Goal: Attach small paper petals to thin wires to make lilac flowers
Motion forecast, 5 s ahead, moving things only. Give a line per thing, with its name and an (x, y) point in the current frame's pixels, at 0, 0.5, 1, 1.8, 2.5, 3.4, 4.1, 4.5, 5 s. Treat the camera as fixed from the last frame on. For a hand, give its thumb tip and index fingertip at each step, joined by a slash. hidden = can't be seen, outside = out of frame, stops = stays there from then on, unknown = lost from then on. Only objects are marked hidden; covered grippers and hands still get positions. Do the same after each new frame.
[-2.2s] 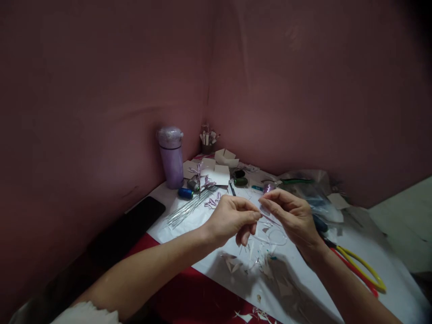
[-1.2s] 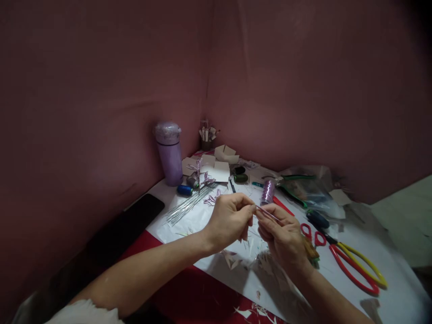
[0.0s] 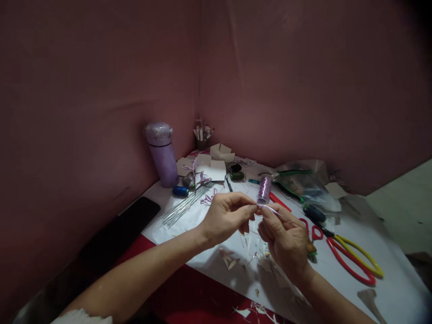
thin wire with lilac thread-wrapped petals: (265, 207) (264, 211) (264, 211) (262, 209) (261, 209) (261, 207) (261, 206) (261, 206) (250, 200)
left hand: (261, 207)/(259, 210) (258, 207)/(257, 211) (259, 209)/(257, 214) (260, 209)/(259, 217) (259, 207)/(257, 214) (261, 206)/(257, 213) (261, 206)/(255, 212) (257, 203)/(253, 210) (244, 200)/(245, 207)

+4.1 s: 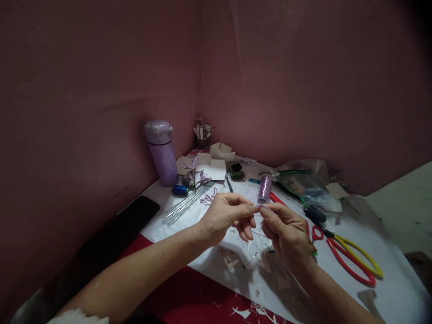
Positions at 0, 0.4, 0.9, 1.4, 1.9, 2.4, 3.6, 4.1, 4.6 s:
thin wire with lilac thread-wrapped petals: (262, 206) (262, 206) (250, 200) (265, 210) (256, 205) (257, 208) (263, 215) (256, 208) (258, 208)
left hand: (263, 206)/(256, 213) (259, 203)/(254, 210) (244, 200)/(246, 207) (261, 207)/(259, 215) (251, 204)/(251, 211) (252, 206)/(251, 211) (258, 211)/(257, 218) (251, 206)/(250, 213) (255, 203)/(252, 209)

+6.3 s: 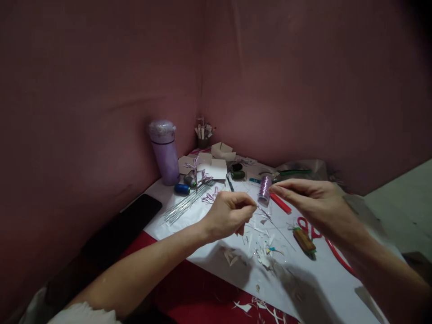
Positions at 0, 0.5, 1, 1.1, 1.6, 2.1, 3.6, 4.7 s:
thin wire with lilac thread-wrapped petals: (265, 213) (257, 206) (263, 205) (260, 206) (268, 208) (257, 209) (256, 199) (268, 226)
left hand: (256, 210)/(258, 215) (246, 207)/(250, 213) (257, 203)/(256, 210) (254, 201)/(253, 208) (262, 211)/(264, 213) (247, 210)/(253, 215) (247, 195)/(247, 197) (261, 220)/(263, 223)
right hand: (272, 189)/(269, 193) (249, 237)/(243, 245) (254, 216)/(250, 224) (250, 229)/(243, 233) (264, 193)/(264, 202) (255, 224)/(257, 241) (270, 220)/(264, 220) (285, 188)/(282, 191)

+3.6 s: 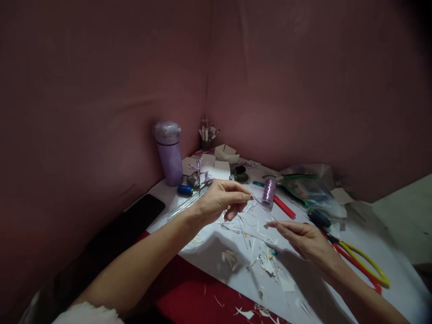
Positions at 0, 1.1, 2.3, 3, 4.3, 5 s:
thin wire with lilac thread-wrapped petals: (261, 203) (273, 231) (273, 211) (263, 197) (272, 222) (272, 219)
left hand: (252, 198)/(252, 201) (266, 225)/(267, 228) (263, 206)/(266, 207) (256, 197)/(254, 200) (268, 219)/(265, 226) (270, 216)/(264, 225)
right hand: (274, 224)/(268, 225) (290, 192)/(286, 195) (255, 237)/(267, 249) (257, 229)/(255, 234) (265, 206)/(268, 213) (267, 203)/(271, 211)

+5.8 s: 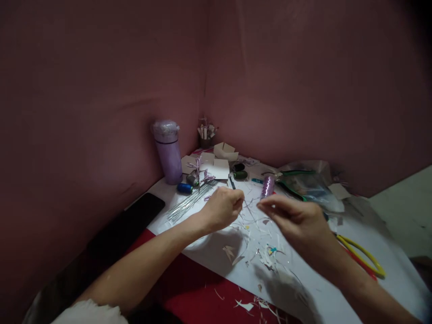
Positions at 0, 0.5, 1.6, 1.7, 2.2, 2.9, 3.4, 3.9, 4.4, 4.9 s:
thin wire with lilac thread-wrapped petals: (248, 208) (255, 203) (264, 219) (264, 210) (255, 210) (254, 213) (263, 208) (255, 200) (249, 197) (246, 201)
left hand: (240, 204)/(244, 211) (246, 200)/(248, 206) (251, 212)/(256, 218) (255, 208)/(257, 213) (245, 206)/(248, 214) (243, 207)/(246, 217) (260, 204)/(258, 209) (249, 198)/(248, 198) (239, 198)/(245, 203) (234, 195)/(238, 200)
right hand: (258, 208)/(256, 212) (248, 231)/(243, 236) (262, 188)/(264, 196) (258, 193)/(261, 201) (260, 198)/(260, 205) (259, 208)/(254, 211) (252, 210)/(252, 220) (247, 216)/(246, 227) (244, 217)/(243, 232) (241, 228)/(234, 235)

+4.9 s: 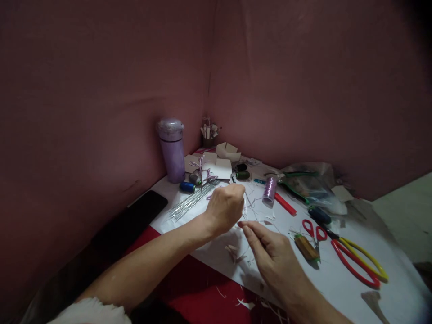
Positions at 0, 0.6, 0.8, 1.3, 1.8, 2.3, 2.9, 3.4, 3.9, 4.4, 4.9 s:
thin wire with lilac thread-wrapped petals: (249, 201) (262, 204) (251, 201) (261, 205) (267, 222) (256, 210) (260, 204) (268, 213) (263, 205) (261, 208) (265, 208)
left hand: (238, 194)/(241, 199) (253, 200)/(256, 203) (241, 198)/(246, 203) (252, 203)/(255, 207) (256, 216)/(262, 220) (244, 208)/(250, 213) (251, 202)/(254, 207) (262, 210)/(264, 214) (259, 203)/(258, 204) stops
right hand: (245, 227)/(237, 234) (256, 217)/(250, 223) (252, 236)/(243, 239) (255, 218)/(254, 228) (269, 186)/(267, 193) (264, 223)/(259, 231) (246, 241)/(248, 261) (263, 191)/(269, 204) (267, 210)/(259, 195) (257, 207)/(258, 208) (263, 208)/(260, 212)

